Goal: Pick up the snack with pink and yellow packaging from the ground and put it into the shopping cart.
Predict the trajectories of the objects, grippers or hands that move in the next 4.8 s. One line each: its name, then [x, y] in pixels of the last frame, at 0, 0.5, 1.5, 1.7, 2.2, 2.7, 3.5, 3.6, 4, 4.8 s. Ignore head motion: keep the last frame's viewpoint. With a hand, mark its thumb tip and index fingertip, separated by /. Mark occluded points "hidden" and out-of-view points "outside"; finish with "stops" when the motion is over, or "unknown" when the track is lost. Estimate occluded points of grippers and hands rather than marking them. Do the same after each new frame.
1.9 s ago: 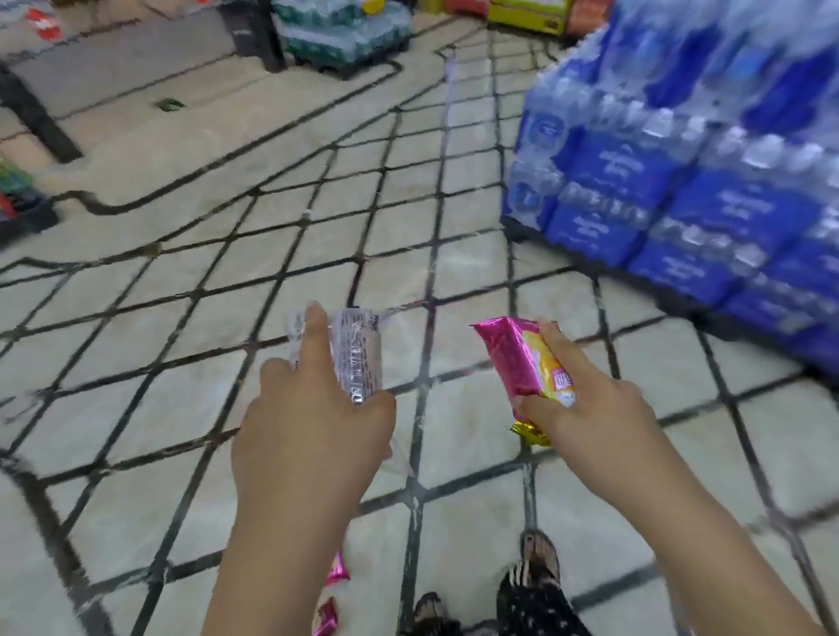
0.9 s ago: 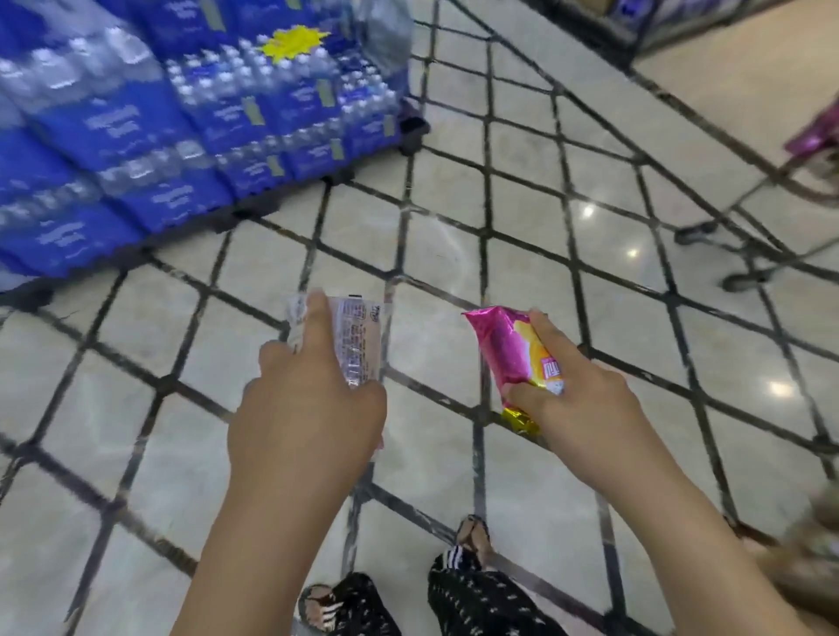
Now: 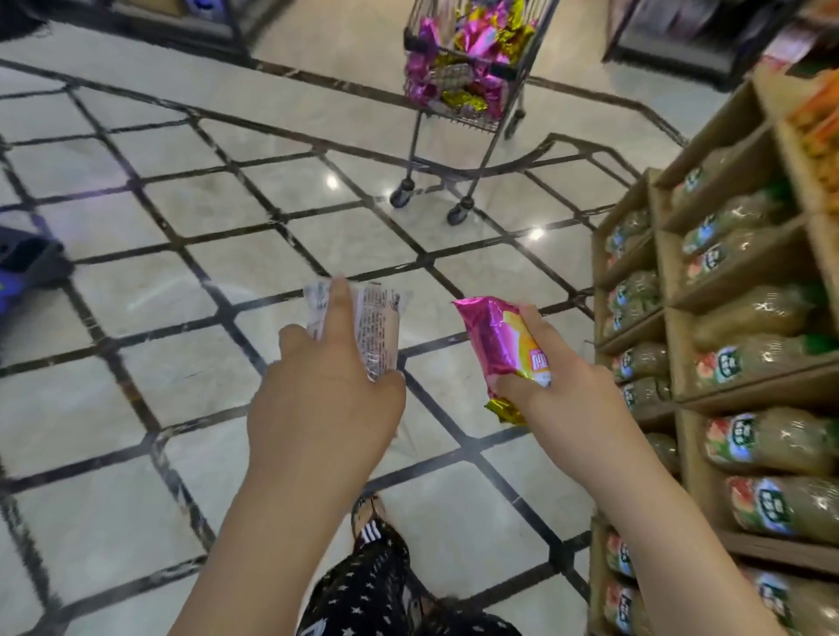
clear-wrapped snack with white label: [361, 338] [400, 227] [414, 38] [418, 18] [445, 13] outside [465, 5] [465, 5] [465, 5] hidden
pink and yellow snack packet: [506, 351] [536, 250] [488, 27] [489, 17] [516, 12] outside [524, 22] [524, 22] [524, 22] hidden
left hand: [395, 356]/[336, 262] [439, 175]/[405, 92] outside outside outside outside outside outside outside [318, 48]/[363, 71]
right hand: [494, 365]/[523, 290] [523, 204]/[558, 157] outside outside outside outside outside outside outside/[468, 16] [279, 87]/[255, 135]

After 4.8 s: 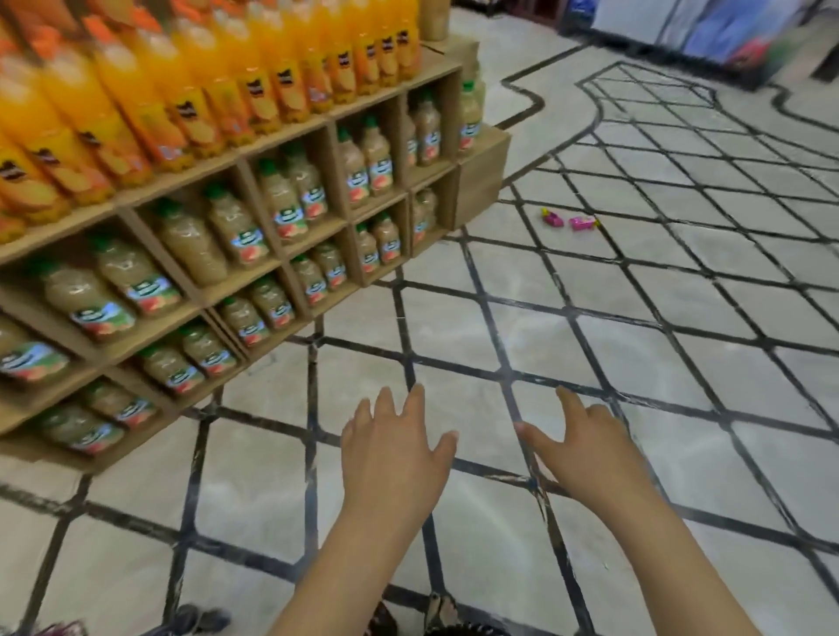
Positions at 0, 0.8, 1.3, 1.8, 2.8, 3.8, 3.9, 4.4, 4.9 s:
left hand: [456, 421]/[417, 371] [535, 140]/[516, 110] [591, 78]/[584, 53] [650, 33]/[639, 16] [604, 75]/[596, 71] [563, 210]/[553, 196] [564, 213]/[553, 199] [551, 217]/[543, 201] [538, 217]/[541, 204]
right hand: [519, 415]/[558, 383] [565, 148]/[602, 132] [613, 84]/[637, 63] [674, 40]/[690, 30] [636, 88]/[651, 93] [576, 212]/[596, 213] [574, 216]/[595, 216] [571, 221]/[586, 206] [582, 223]/[585, 208]

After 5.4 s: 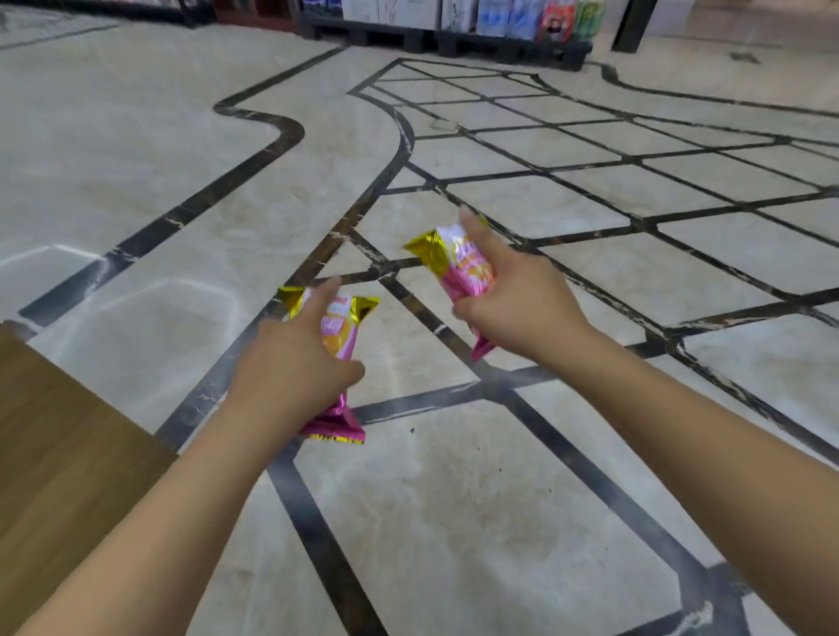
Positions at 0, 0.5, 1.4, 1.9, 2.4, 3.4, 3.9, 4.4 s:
pink and yellow snack packet: [465, 279] outside hidden hidden hidden hidden hidden hidden
left hand: [355, 359]/[335, 268] outside unknown
right hand: [458, 293]/[464, 200] outside unknown

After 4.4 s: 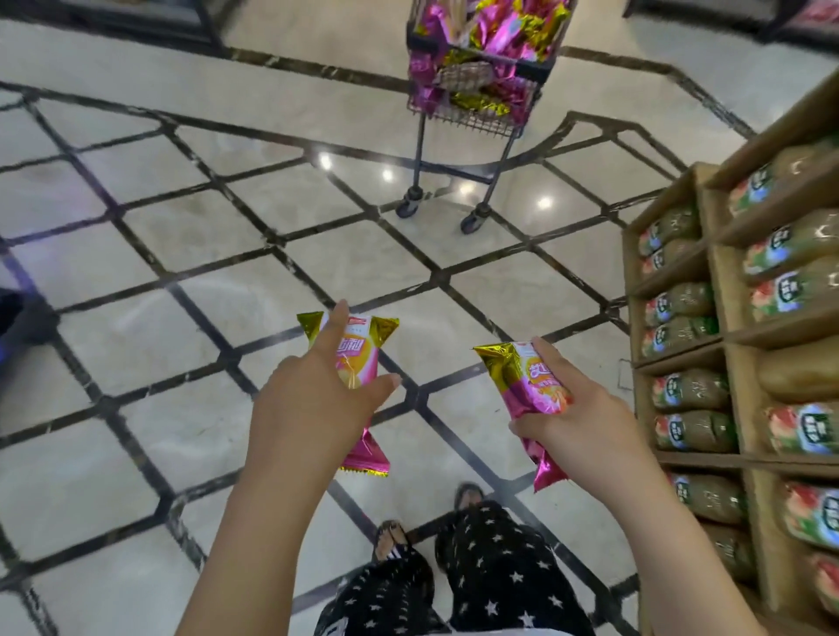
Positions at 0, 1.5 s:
pink and yellow snack packet: [353, 387] outside
pink and yellow snack packet: [535, 404] outside
left hand: [398, 366]/[342, 291] outside
right hand: [517, 412]/[530, 331] outside

